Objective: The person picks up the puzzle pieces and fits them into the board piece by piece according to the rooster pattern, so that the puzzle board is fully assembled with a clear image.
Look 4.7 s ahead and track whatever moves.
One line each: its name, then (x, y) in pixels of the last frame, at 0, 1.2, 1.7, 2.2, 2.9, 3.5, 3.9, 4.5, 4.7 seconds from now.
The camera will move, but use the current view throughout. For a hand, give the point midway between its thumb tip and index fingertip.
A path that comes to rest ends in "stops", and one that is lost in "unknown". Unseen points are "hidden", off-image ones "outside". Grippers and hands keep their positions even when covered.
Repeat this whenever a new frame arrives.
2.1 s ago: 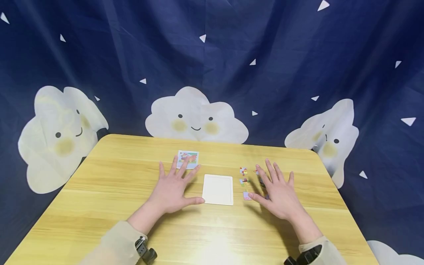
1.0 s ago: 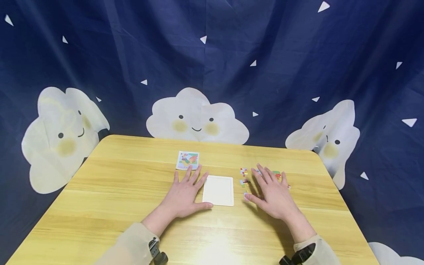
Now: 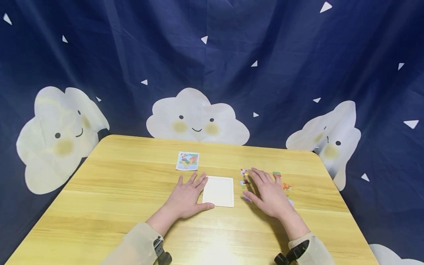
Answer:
white, red and yellow puzzle piece: (244, 173) (243, 172) (244, 171) (244, 172) (242, 171) (238, 170) (234, 172) (225, 175) (223, 176)
right hand: (245, 182) (242, 173) (242, 173) (242, 173) (242, 172) (237, 171) (233, 172) (225, 176) (223, 178)

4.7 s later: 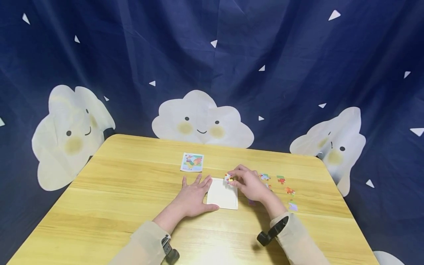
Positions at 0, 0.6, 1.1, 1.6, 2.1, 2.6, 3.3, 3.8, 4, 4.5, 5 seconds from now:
white, red and yellow puzzle piece: (228, 178) (221, 181) (217, 182) stops
right hand: (227, 179) (220, 182) (215, 185) (214, 185) (214, 185) (214, 185) (213, 184) (217, 183) (222, 180) (234, 179) (246, 179)

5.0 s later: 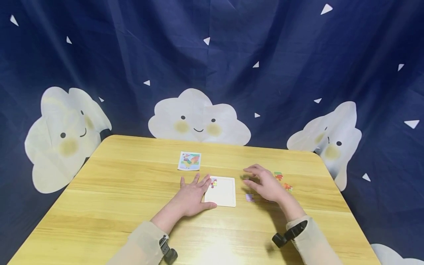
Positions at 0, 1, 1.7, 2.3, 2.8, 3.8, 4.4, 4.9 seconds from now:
light blue and green puzzle piece: (262, 174) (262, 174) (260, 172) (259, 170) (256, 170) (251, 172) (250, 173) (247, 174)
right hand: (243, 176) (259, 174) (257, 173) (254, 171) (255, 169) (252, 173) (250, 174) (247, 174)

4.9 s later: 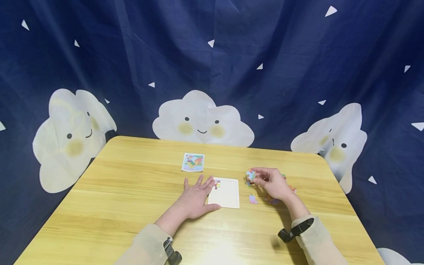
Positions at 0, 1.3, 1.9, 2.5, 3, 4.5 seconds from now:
light blue and green puzzle piece: (251, 175) (242, 178) (232, 180) (226, 182) stops
right hand: (251, 176) (241, 175) (233, 180) (226, 180) (223, 181) (223, 185)

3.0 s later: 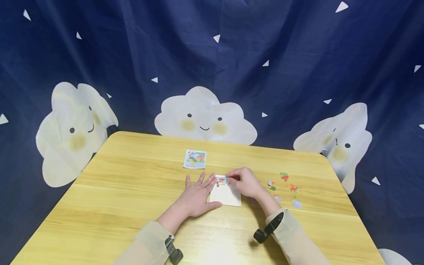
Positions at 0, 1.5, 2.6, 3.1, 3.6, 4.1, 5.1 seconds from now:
right hand: (225, 179) (225, 183) (234, 180) (250, 178) (264, 178) (275, 176) (282, 176)

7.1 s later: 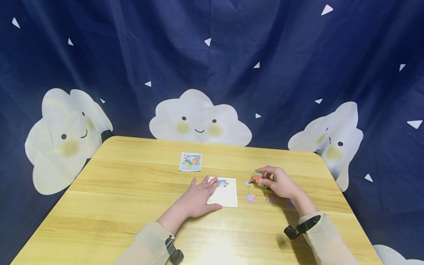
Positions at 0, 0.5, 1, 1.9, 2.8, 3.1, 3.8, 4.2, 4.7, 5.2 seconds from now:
green and red puzzle piece: (258, 177) (248, 178) (242, 180) (232, 183) stops
right hand: (257, 177) (247, 178) (241, 180) (231, 183) stops

